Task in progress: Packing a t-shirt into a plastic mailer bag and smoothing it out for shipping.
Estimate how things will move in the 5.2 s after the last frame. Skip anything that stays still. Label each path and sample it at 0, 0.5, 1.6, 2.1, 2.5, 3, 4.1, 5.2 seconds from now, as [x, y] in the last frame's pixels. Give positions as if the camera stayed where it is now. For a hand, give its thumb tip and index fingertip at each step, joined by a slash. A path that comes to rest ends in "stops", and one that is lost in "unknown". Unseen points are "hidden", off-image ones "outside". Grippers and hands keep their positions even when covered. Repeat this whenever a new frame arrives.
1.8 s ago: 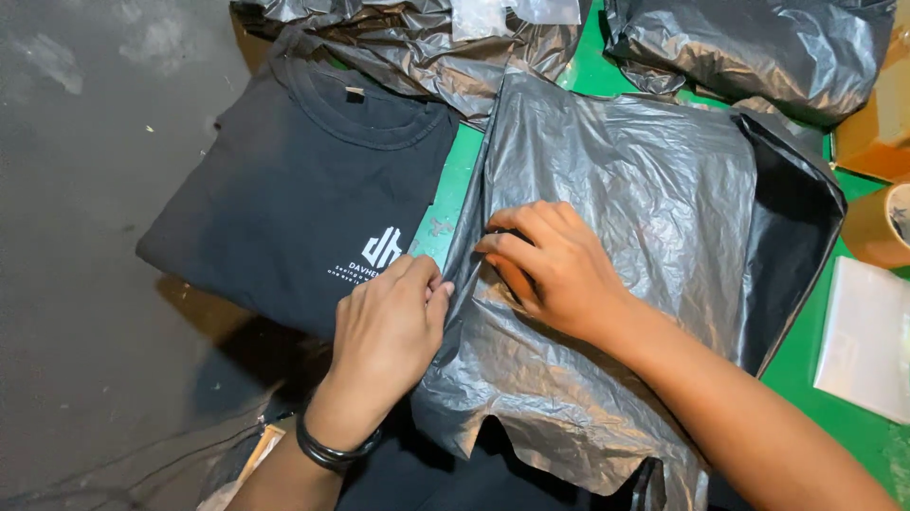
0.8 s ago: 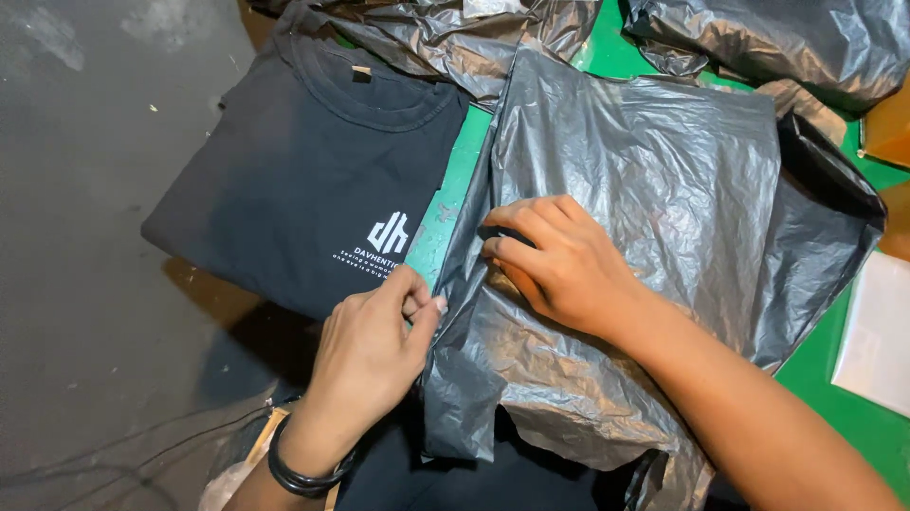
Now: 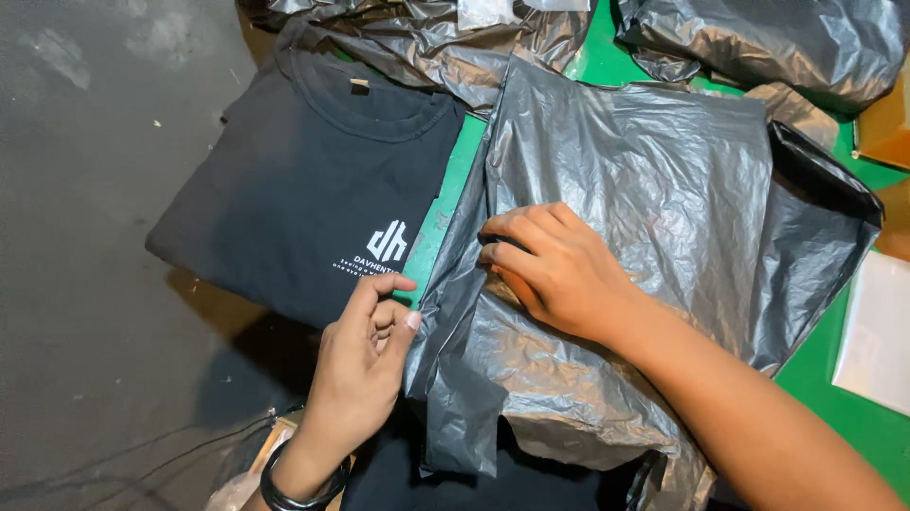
dark gray plastic bag with t-shirt inside: [609, 273] [606, 277] [595, 280] [574, 300] [591, 286] [598, 288] [595, 290] [625, 224]
left hand: [414, 313]/[414, 292] [420, 322]/[417, 285] [422, 350]/[423, 307] [416, 351]/[419, 324] [412, 364]/[405, 349] [648, 200]/[660, 129] [393, 394]/[471, 353] [492, 218]/[482, 194]
right hand: [494, 257]/[493, 259] [493, 260]/[489, 259] [493, 267]/[474, 230] [507, 148]/[499, 96] [531, 148]/[523, 86] [670, 201]/[693, 137] [700, 510]/[676, 426] [759, 263]/[747, 250]

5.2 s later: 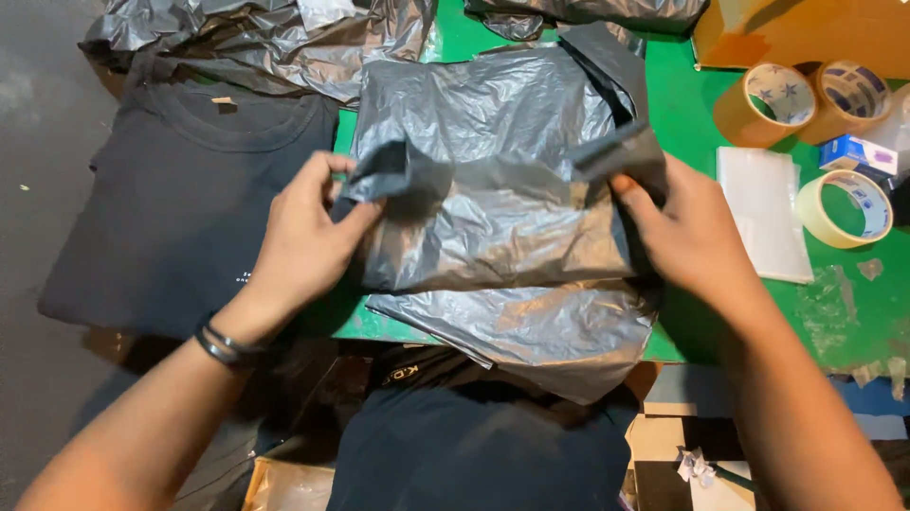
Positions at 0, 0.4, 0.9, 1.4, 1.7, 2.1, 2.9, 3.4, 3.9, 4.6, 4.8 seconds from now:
dark gray plastic bag with t-shirt inside: [498, 177] [496, 166] [494, 165] [491, 167] [500, 168] [497, 161] [500, 161] [500, 161] [505, 158] [488, 163] [487, 163]
left hand: [375, 201]/[360, 181] [378, 179]/[350, 144] [370, 139]/[365, 121] [399, 155]/[409, 155] [493, 174]/[459, 111] [512, 111]/[491, 64] [510, 108]/[489, 63] [509, 109]/[487, 62] [483, 74]/[465, 22] [517, 195]/[518, 135] [517, 197]/[516, 135]
right hand: [621, 183]/[613, 175] [597, 176]/[610, 171] [608, 142]/[620, 136] [576, 160]/[567, 150] [528, 173]/[551, 102] [516, 106]/[533, 54] [516, 100]/[531, 54] [517, 101]/[532, 55] [552, 61]/[561, 28] [516, 63]/[543, 46] [507, 76]/[537, 37]

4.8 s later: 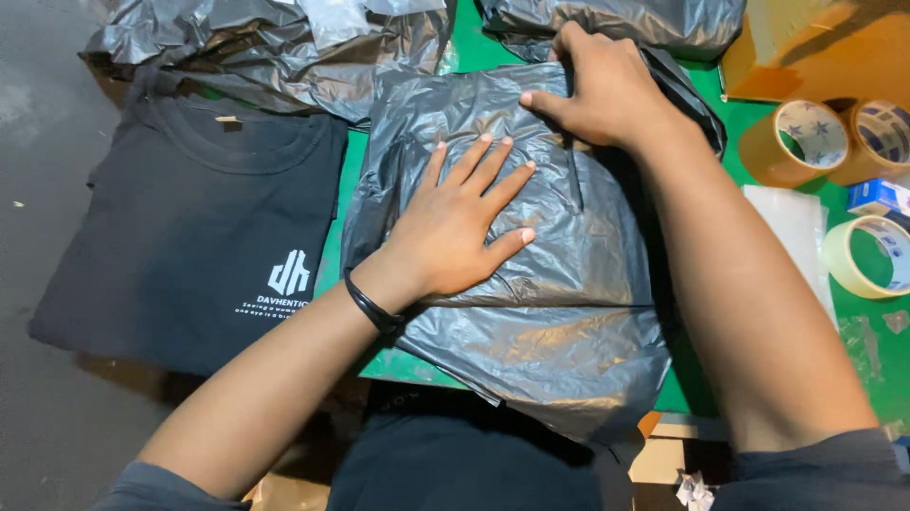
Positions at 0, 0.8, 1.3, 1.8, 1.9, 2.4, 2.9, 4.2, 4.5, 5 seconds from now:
dark gray plastic bag with t-shirt inside: [500, 192] [511, 191] [511, 200] [517, 197] [515, 197] [515, 203] [522, 196] [518, 179] [520, 182] [523, 136]
left hand: [531, 233]/[533, 167] [489, 114]/[460, 33] [494, 133]/[487, 63] [518, 255]/[548, 212] [518, 255]/[548, 211] [451, 161]/[447, 98] [417, 260]/[388, 192] [332, 258]/[430, 195] [400, 213]/[435, 193] [408, 131]/[350, 19]
right hand: [525, 100]/[558, 61] [532, 61]/[574, 83] [533, 77]/[570, 93] [537, 95]/[583, 89] [539, 105]/[569, 86] [588, 137]/[588, 102] [614, 311]/[634, 251] [667, 219]/[625, 187] [659, 204]/[624, 190] [639, 139]/[673, 105]

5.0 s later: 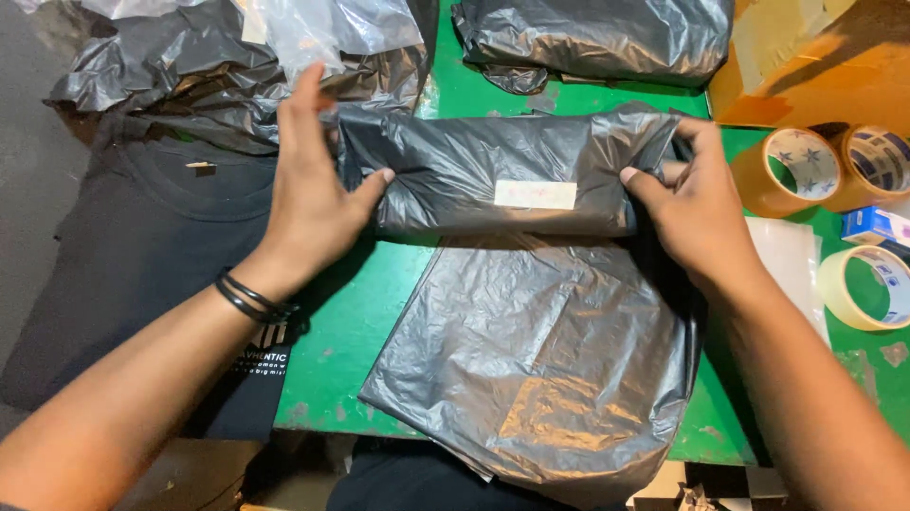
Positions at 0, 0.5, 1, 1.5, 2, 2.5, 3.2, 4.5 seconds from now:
left hand: [386, 171]/[318, 65] [403, 156]/[346, 92] [356, 143]/[348, 117] [545, 232]/[578, 178] [527, 230]/[562, 170] [612, 220]/[591, 170] [637, 158]/[585, 171] [633, 172]/[592, 161]
right hand: [624, 171]/[658, 137] [640, 171]/[690, 114] [659, 155]/[686, 135] [682, 155]/[673, 130] [624, 222]/[617, 208] [613, 224]/[605, 214] [624, 291]/[611, 267] [612, 287]/[619, 225]

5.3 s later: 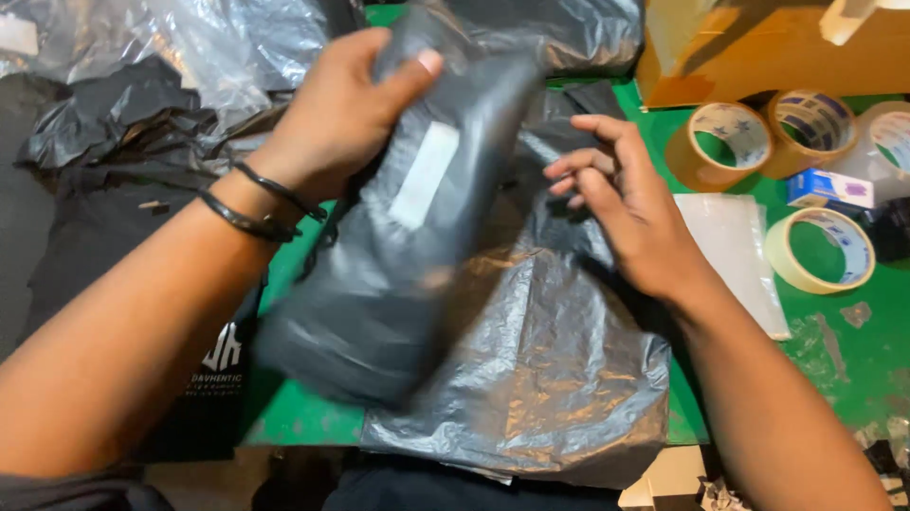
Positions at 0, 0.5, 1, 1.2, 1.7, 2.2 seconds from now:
dark gray plastic bag with t-shirt inside: [405, 220] [447, 207] [444, 200] [444, 197] [440, 184] [436, 186]
left hand: [435, 58]/[438, 71] [353, 165]/[303, 156] [473, 200]/[494, 153] [473, 207]/[495, 157] [451, 219]/[499, 191] [434, 230]/[491, 201]
right hand: [585, 171]/[575, 128] [504, 251]/[505, 184] [504, 305]/[468, 230] [555, 288]/[497, 227] [495, 294]/[526, 290] [507, 312]/[537, 261]

